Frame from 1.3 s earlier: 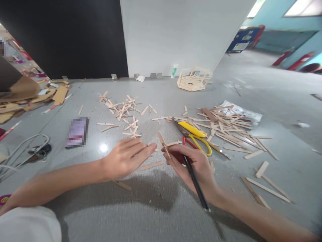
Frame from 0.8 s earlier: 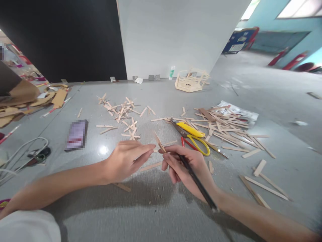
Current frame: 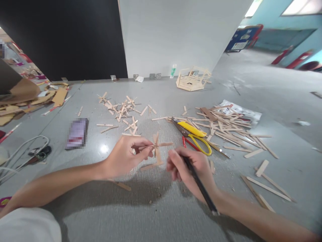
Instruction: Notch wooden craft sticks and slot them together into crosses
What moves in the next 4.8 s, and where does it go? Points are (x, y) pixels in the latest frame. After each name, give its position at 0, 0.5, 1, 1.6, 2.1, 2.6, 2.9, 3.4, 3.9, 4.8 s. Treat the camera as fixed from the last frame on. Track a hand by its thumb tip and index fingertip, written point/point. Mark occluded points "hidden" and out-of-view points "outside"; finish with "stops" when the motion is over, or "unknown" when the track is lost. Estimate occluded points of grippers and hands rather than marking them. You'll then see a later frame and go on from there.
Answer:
black pen: (200, 185) (199, 181) (202, 187) (210, 192) (213, 197) (206, 202) (203, 180) (207, 188) (212, 192) (181, 189)
wooden craft stick cross: (157, 147) (159, 150) (158, 151) (159, 154) (162, 155) (162, 153) (159, 157) (155, 156) (161, 148) (144, 124)
left hand: (153, 148)/(154, 155) (156, 153)/(157, 157) (162, 173)/(164, 141) (162, 173)/(167, 152) (159, 165)/(174, 152) (154, 145)/(168, 148) (153, 140)/(160, 156) (157, 142)/(158, 139) (165, 160)/(160, 140) (142, 127)/(143, 127)
right hand: (167, 149)/(172, 167) (170, 148)/(167, 155) (170, 150)/(165, 154) (171, 153)/(172, 165) (174, 154)/(179, 171) (172, 159)/(181, 178) (176, 151)/(177, 153) (166, 157)/(168, 164) (174, 155)/(179, 164) (159, 165)/(160, 172)

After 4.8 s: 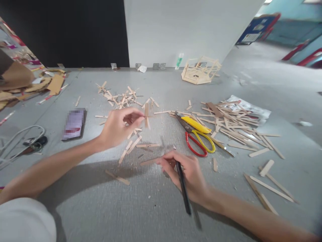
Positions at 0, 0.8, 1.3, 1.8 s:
black pen: (183, 187) (173, 179) (204, 168) (227, 201)
wooden craft stick cross: (146, 117) (134, 114) stops
wooden craft stick cross: (102, 88) (102, 90) (158, 129) (168, 163)
left hand: (145, 120)/(145, 120) (109, 83)/(107, 80) (143, 120)/(146, 124) (167, 165)/(167, 139)
right hand: (161, 161)/(162, 168) (158, 162)/(159, 169) (176, 147)/(177, 132) (187, 161)/(189, 162)

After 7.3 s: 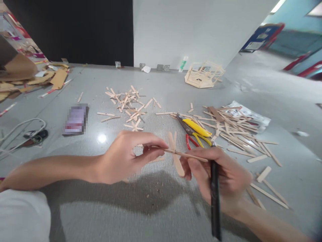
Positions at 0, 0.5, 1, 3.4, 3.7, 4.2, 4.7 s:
black pen: (215, 194) (208, 203) (201, 203) (211, 199) (206, 191) (209, 187) (203, 201)
wooden craft stick cross: (175, 153) (169, 150) (168, 148) (167, 155) (170, 151) (166, 147) (165, 148)
left hand: (164, 151)/(168, 153) (168, 153)/(166, 140) (165, 148)/(168, 148) (165, 154)/(167, 157) (163, 156)/(168, 160) (157, 150)/(160, 156) (153, 159)/(159, 157)
right hand: (187, 161)/(187, 160) (174, 162)/(175, 176) (167, 165)/(168, 178) (186, 169)/(184, 173) (183, 161)/(185, 166) (183, 154)/(181, 159) (166, 162)/(167, 176)

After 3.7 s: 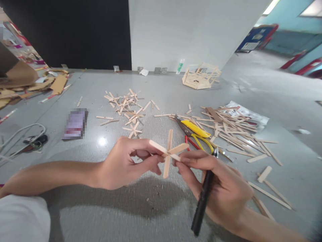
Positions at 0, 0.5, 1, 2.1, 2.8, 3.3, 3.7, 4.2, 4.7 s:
black pen: (204, 193) (206, 189) (201, 203) (173, 175) (179, 165) stops
wooden craft stick cross: (168, 153) (163, 149) (164, 151) (153, 140) stops
left hand: (160, 158)/(166, 162) (154, 153)/(158, 159) (152, 162)/(157, 160) (140, 132)/(152, 134) (145, 186)/(150, 175) stops
right hand: (181, 163)/(182, 168) (181, 156)/(179, 161) (164, 165)/(165, 179) (159, 159)/(158, 161) (149, 163)/(158, 168) (150, 159)/(161, 171) stops

